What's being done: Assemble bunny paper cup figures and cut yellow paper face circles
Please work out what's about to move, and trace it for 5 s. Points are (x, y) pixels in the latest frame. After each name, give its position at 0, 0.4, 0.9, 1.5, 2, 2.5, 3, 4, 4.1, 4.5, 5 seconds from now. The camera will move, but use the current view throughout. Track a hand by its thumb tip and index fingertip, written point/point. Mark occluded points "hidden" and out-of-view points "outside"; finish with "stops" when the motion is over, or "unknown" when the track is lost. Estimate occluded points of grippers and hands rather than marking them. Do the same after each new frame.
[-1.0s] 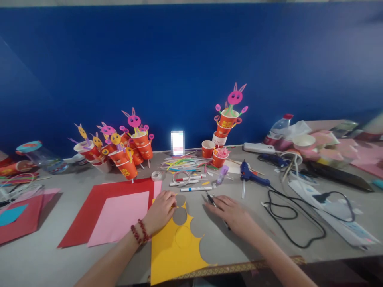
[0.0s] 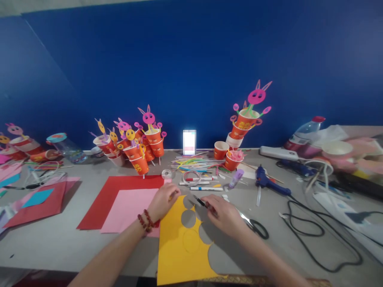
yellow paper sheet: (182, 243) (181, 242) (181, 242) (181, 242) (182, 242) (181, 241) (186, 199) (174, 184) (173, 182) (169, 183) (172, 186)
black pen: (205, 206) (199, 210) (235, 223) (239, 199) (221, 189) (227, 192) stops
black-handled scissors: (250, 223) (250, 223) (250, 223) (250, 223) (250, 223) (250, 223) (250, 223) (244, 216) (247, 220) (252, 230) (244, 218)
left hand: (179, 192)/(179, 194) (178, 179)/(180, 177) (203, 185)/(206, 186) (182, 185)/(184, 184) (176, 206)/(172, 197) (177, 215)/(173, 201) (161, 179)/(165, 168) (177, 194)/(178, 185) (175, 192)/(177, 184) (173, 191)/(174, 184) (172, 196)/(174, 187)
right hand: (213, 210)/(201, 203) (206, 216)/(196, 211) (238, 225)/(229, 217) (243, 200)/(236, 197) (228, 192)/(220, 190) (200, 225)/(194, 210) (204, 199)/(204, 196) (238, 215)/(238, 207) (247, 225)/(248, 218) (255, 237)/(258, 233) (251, 224)/(249, 230)

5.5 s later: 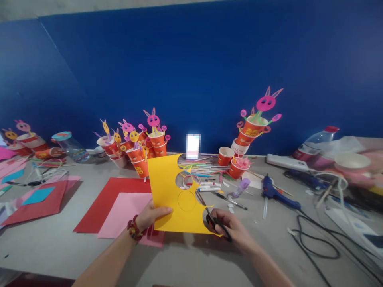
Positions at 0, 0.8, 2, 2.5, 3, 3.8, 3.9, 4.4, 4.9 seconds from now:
yellow paper sheet: (177, 199) (180, 203) (180, 204) (180, 204) (178, 205) (183, 191) stops
left hand: (172, 210)/(177, 194) (175, 214)/(180, 198) (175, 215)/(182, 202) (175, 215)/(182, 201) (173, 216)/(180, 202) (180, 204)/(185, 223) (179, 205)/(185, 223) (180, 206)/(184, 223) (179, 206)/(184, 216)
right hand: (213, 226)/(215, 227) (213, 230)/(217, 234) (211, 227)/(221, 233) (210, 228)/(220, 236) (207, 229)/(222, 235) (207, 221)/(217, 229) (208, 222)/(215, 228) (209, 224)/(217, 228) (207, 225)/(217, 229)

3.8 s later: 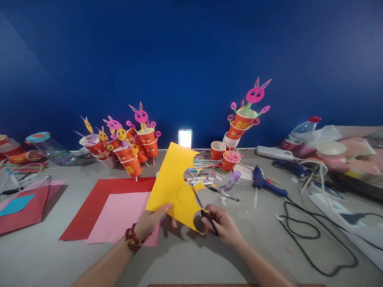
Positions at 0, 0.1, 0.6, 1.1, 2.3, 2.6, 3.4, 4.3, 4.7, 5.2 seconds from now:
left hand: (172, 202)/(177, 221) (171, 203)/(178, 221) (172, 205)/(177, 221) (170, 204)/(177, 214) (169, 208)/(172, 220) (169, 207)/(171, 221) (166, 203)/(171, 205) (165, 203)/(167, 206) (166, 204)/(166, 210) (164, 203)/(168, 201)
right hand: (200, 217)/(209, 223) (200, 217)/(208, 222) (201, 219)/(210, 222) (200, 220)/(210, 223) (199, 222)/(207, 225) (199, 221)/(208, 227) (199, 222)/(210, 227) stops

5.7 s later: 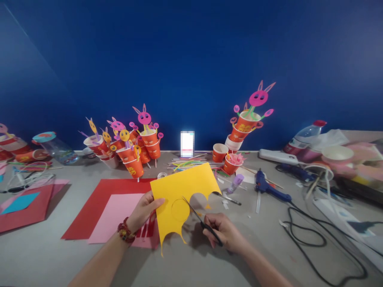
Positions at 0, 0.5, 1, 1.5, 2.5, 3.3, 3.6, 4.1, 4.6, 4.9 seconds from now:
yellow paper sheet: (181, 196) (183, 197) (183, 198) (185, 198) (190, 189) (193, 193) stops
left hand: (164, 199)/(169, 192) (171, 204)/(178, 195) (169, 204)/(175, 195) (169, 205)/(174, 194) (169, 196)/(173, 191) (167, 195)/(170, 194) (170, 199)/(174, 196) stops
right hand: (198, 228)/(213, 233) (200, 230)/(212, 231) (199, 228)/(211, 233) (199, 229)/(213, 234) (199, 221)/(212, 229) (201, 226)/(203, 233) stops

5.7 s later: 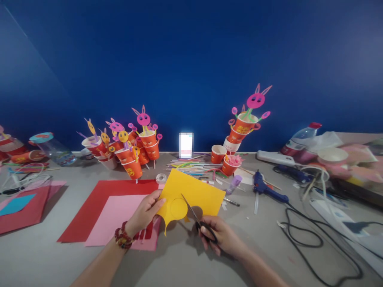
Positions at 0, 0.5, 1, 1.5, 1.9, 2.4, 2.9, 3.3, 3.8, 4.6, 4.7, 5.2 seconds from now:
yellow paper sheet: (189, 195) (188, 198) (188, 198) (189, 199) (189, 200) (189, 201) (189, 201) (189, 201) (190, 192) (192, 194) (194, 191) (199, 185)
black-handled scissors: (199, 222) (199, 223) (199, 223) (199, 224) (200, 225) (201, 227) (201, 228) (202, 229) (201, 218) (201, 219) (202, 218) (207, 209)
left hand: (167, 198)/(172, 195) (168, 202)/(174, 197) (168, 202)/(174, 198) (168, 203)/(174, 198) (168, 203)/(174, 198) (167, 204)/(174, 199) (168, 205)/(174, 200) (167, 205)/(174, 199) (159, 199)/(172, 198) (176, 201)/(179, 222) (177, 198)/(179, 220) (184, 189)/(184, 207)
right hand: (198, 225)/(202, 235) (197, 228)/(202, 235) (198, 229)/(204, 236) (198, 230)/(205, 237) (198, 232)/(206, 236) (199, 234)/(208, 237) (200, 234)/(210, 238) (199, 235)/(211, 237) (200, 227)/(208, 231) (202, 229)/(207, 230) (203, 228)/(207, 228) (212, 217)/(208, 220)

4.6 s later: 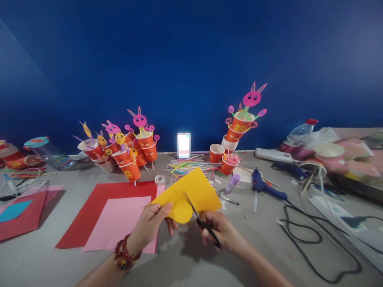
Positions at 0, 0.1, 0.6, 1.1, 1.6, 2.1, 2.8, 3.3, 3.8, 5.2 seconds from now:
yellow paper sheet: (190, 195) (191, 192) (196, 186) (198, 184) (197, 186) (196, 190) (195, 191) (194, 193) (194, 195) (198, 195)
black-handled scissors: (200, 220) (201, 219) (205, 210) (207, 206) (207, 208) (207, 210) (207, 211) (207, 212) (207, 214) (207, 217)
left hand: (174, 203)/(177, 224) (175, 200)/(177, 222) (181, 190)/(182, 208) (184, 188)/(183, 208) (184, 188)/(182, 208) (185, 189)/(181, 208) (184, 190)/(177, 210) (183, 190)/(176, 211) (180, 192)/(174, 208) (184, 189)/(176, 203)
right hand: (200, 230)/(206, 230) (201, 229)/(206, 229) (210, 218)/(207, 221) (212, 214)/(210, 218) (210, 215)/(211, 219) (209, 217)/(213, 221) (209, 219)/(212, 222) (208, 221)/(213, 223) (208, 224)/(214, 225) (209, 228)/(211, 229)

